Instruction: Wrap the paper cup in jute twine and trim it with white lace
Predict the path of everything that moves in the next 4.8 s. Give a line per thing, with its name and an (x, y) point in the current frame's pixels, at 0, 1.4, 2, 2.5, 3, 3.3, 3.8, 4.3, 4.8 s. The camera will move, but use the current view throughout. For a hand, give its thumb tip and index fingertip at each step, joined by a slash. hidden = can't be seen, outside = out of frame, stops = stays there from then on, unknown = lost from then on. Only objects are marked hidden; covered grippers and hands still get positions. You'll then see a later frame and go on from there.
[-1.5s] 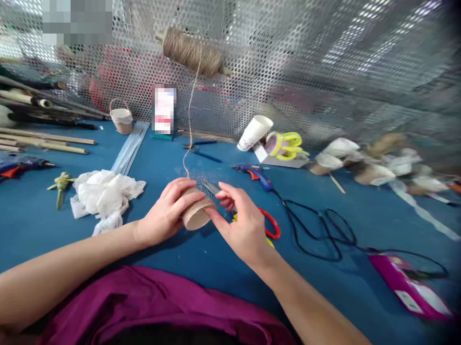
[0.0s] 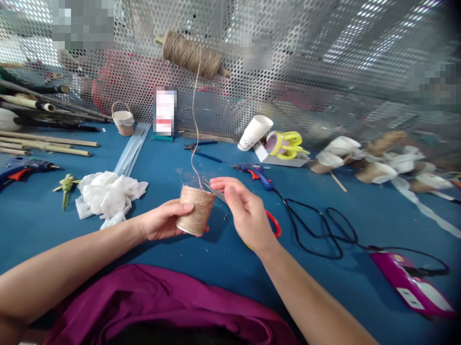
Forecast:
twine-wrapped paper cup: (194, 211) (193, 211) (194, 210) (193, 212) (192, 207) (191, 203) (190, 199) (185, 193) (185, 193)
blue hot glue gun: (256, 173) (256, 173) (256, 173) (256, 173) (256, 173) (255, 170) (250, 183) (233, 202) (231, 201)
left hand: (191, 206)/(208, 206) (203, 217)/(205, 203) (203, 215)/(206, 203) (202, 214)/(207, 209) (196, 203)/(203, 203) (195, 201)/(201, 199) (199, 204)/(197, 192) (196, 200)/(189, 181) (197, 200)/(191, 183)
right hand: (226, 185)/(213, 190) (206, 190)/(204, 203) (224, 181)/(222, 191) (204, 195)/(205, 204) (258, 170)/(259, 176) (258, 175)/(262, 172) (241, 204)/(237, 207) (222, 218)/(223, 221) (225, 217)/(226, 221)

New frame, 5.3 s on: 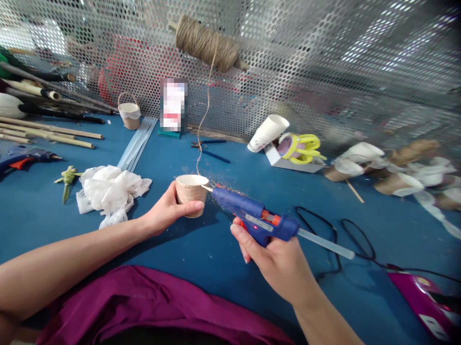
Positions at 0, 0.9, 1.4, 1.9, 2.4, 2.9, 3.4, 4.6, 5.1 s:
left hand: (205, 202)/(198, 183) (203, 203)/(196, 183) (204, 203)/(195, 182) (204, 204)/(193, 183) (203, 204)/(194, 182) (203, 203)/(193, 183) (205, 204)/(194, 184) (206, 207)/(207, 190) (203, 206)/(189, 178)

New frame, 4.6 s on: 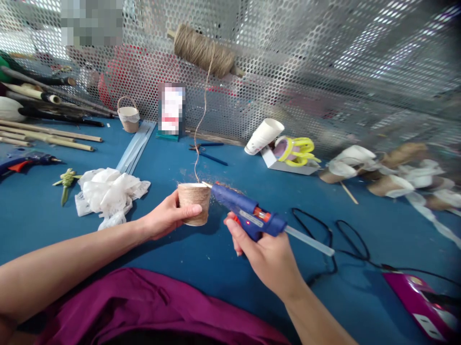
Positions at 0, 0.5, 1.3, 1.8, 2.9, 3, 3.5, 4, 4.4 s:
twine-wrapped paper cup: (194, 203) (190, 188) (195, 203) (197, 205) (193, 193) (193, 192) (183, 173) (204, 172) (202, 182)
blue hot glue gun: (248, 212) (253, 215) (255, 208) (251, 206) (271, 171) (271, 170) (270, 177) stops
scissors with red and yellow handles: hidden hidden (226, 201) (226, 201) (226, 201) (226, 201) (243, 218) (264, 208) (267, 209)
left hand: (204, 208)/(205, 193) (201, 207)/(187, 181) (204, 206)/(206, 194) (198, 206)/(209, 200) (196, 209)/(190, 184) (196, 209)/(190, 184) (192, 188)/(181, 168) (208, 187)/(200, 166) (195, 200)/(192, 172)
right hand: (229, 221)/(231, 232) (233, 220)/(230, 225) (233, 220)/(230, 224) (236, 216)/(232, 222) unknown

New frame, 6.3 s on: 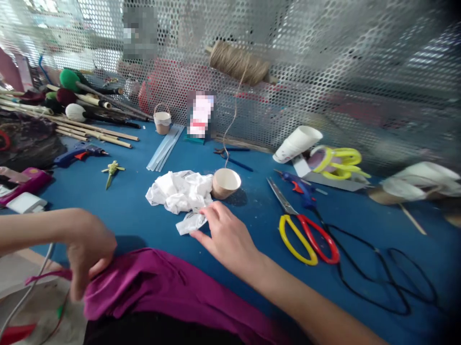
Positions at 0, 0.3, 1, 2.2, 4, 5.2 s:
white lace ribbon: (181, 194) (194, 198) (215, 211) (203, 175) (183, 188) (159, 177)
left hand: (87, 296)/(89, 272) (184, 206)/(192, 201) (223, 206)/(213, 207) (177, 120)/(177, 136) (159, 168)/(167, 158) (209, 190)/(202, 193)
right hand: (193, 231)/(198, 218) (210, 218)/(207, 222) (231, 221)/(230, 227) (315, 208)/(318, 233) (345, 217)/(318, 223) (242, 196)/(240, 198)

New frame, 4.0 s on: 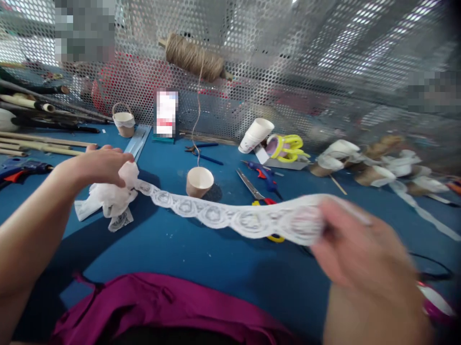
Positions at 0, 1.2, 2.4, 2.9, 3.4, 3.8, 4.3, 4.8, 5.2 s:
twine-wrapped paper cup: (200, 182) (200, 182) (205, 196) (220, 208) (222, 209) (221, 213) (208, 233) (205, 235) (214, 218)
white lace ribbon: (155, 196) (127, 188) (126, 186) (127, 188) (130, 187) (126, 185) (124, 187) stops
left hand: (126, 178)/(134, 164) (184, 193)/(177, 197) (195, 196)/(188, 197) (205, 203)/(188, 209) (200, 197)/(185, 208) (199, 202)/(193, 192) (206, 199)/(196, 204) (207, 207)/(199, 208) (208, 231)/(214, 181)
right hand: (301, 200)/(282, 208) (217, 192)/(214, 194) (218, 184)/(219, 188) (232, 191)/(210, 195) (238, 196)/(217, 197) (235, 206)/(216, 201) (203, 232)/(200, 213) (201, 235)/(200, 215) (230, 202)/(208, 207)

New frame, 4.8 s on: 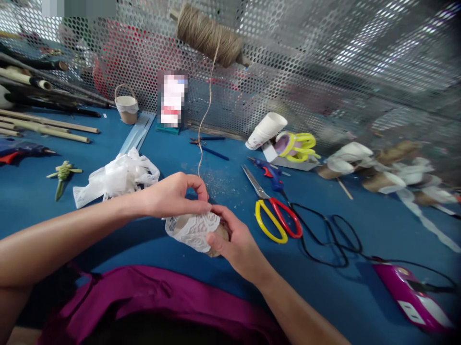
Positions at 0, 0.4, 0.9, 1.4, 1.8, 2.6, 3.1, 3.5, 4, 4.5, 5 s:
twine-wrapped paper cup: (209, 233) (219, 216) (225, 199) (227, 204) (223, 206) (230, 204) (233, 209) (232, 209) (229, 199) (235, 206) (244, 206)
left hand: (212, 204)/(204, 205) (213, 230)/(221, 177) (217, 216)/(207, 168) (213, 212)/(211, 177) (214, 225)/(210, 189) (212, 209)/(207, 197) (211, 206)/(200, 209) (213, 213)/(205, 192) (217, 225)/(202, 228) (213, 217)/(196, 217) (217, 220)/(207, 201)
right hand: (204, 233)/(203, 211) (238, 200)/(213, 203) (244, 202)/(226, 193) (251, 197)/(220, 200) (248, 196)/(213, 203) (246, 214)/(223, 199) (259, 209)/(218, 207) (256, 202)/(215, 206) (247, 202)/(227, 198) (259, 202)/(222, 206) (273, 206)/(229, 207)

